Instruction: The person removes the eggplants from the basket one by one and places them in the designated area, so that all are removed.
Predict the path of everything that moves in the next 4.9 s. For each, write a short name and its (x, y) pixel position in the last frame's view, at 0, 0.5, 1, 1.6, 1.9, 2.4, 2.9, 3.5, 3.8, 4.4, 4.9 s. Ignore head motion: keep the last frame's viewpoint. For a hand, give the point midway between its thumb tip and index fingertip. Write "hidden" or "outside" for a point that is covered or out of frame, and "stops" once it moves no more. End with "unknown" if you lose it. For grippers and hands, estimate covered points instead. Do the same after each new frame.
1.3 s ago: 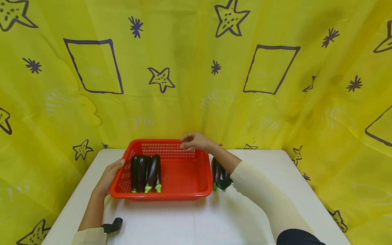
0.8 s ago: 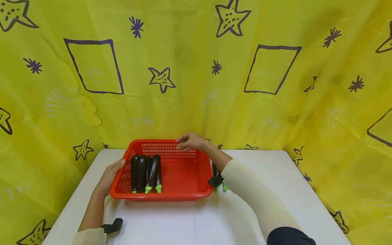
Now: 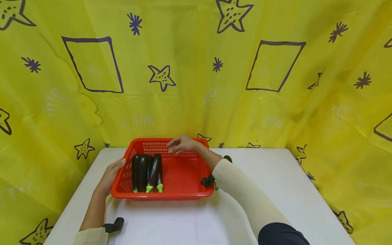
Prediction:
dark purple eggplant with green stem: (154, 171) (154, 171) (154, 171) (154, 171) (155, 172) (155, 171) (156, 169) (161, 168) (162, 167) (169, 163) (175, 161)
right hand: (171, 149) (166, 152) (162, 155) (161, 157) (161, 158) (160, 160) (162, 159) (164, 157) (166, 155) (171, 150) (179, 147)

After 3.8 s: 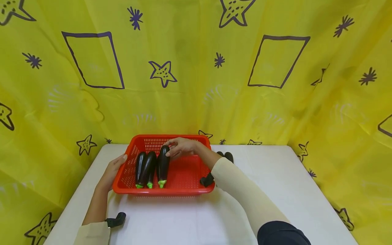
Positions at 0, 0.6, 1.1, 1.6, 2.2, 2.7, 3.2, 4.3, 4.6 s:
dark purple eggplant with green stem: (164, 163) (170, 159) (177, 157) (186, 153) (198, 152) (209, 151) (217, 150) (238, 156) (241, 157)
right hand: (167, 152) (172, 147) (180, 144) (190, 140) (203, 139) (215, 140) (224, 139) (244, 144) (248, 146)

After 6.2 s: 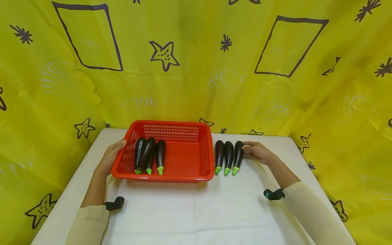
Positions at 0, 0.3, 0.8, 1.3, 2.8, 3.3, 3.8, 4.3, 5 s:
right hand: (245, 147) (244, 147) (244, 147) (246, 143) (212, 125) (198, 122) (188, 122) (179, 124) (169, 131)

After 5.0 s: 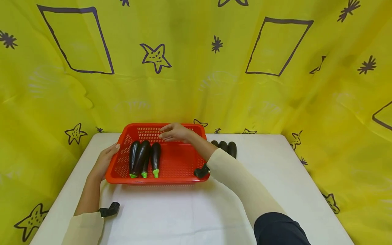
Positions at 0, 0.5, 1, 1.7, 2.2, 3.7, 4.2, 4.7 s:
dark purple eggplant with green stem: (141, 157) (141, 157) (141, 157) (142, 158) (140, 157) (154, 142) (166, 140) (177, 139)
right hand: (163, 133) (158, 136) (151, 139) (147, 143) (146, 146) (161, 132) (172, 129) (182, 128)

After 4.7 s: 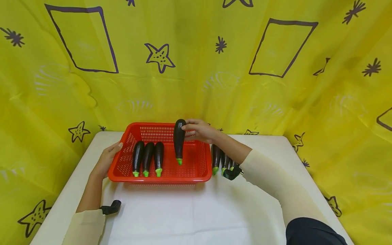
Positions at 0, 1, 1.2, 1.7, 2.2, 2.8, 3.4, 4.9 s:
dark purple eggplant with green stem: (179, 139) (208, 140) (214, 141) (229, 144) (240, 147) (243, 153) (243, 156) (244, 158)
right hand: (185, 128) (215, 129) (221, 131) (235, 134) (247, 138) (250, 144) (250, 146) (249, 149)

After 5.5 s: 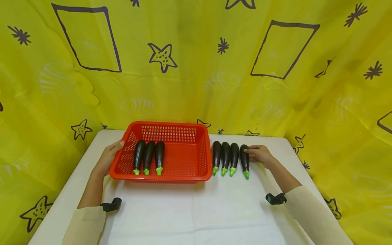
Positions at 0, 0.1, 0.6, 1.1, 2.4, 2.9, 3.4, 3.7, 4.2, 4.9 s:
right hand: (249, 150) (249, 150) (249, 151) (249, 150) (231, 130) (218, 128) (208, 126) (199, 126) (187, 129) (176, 133)

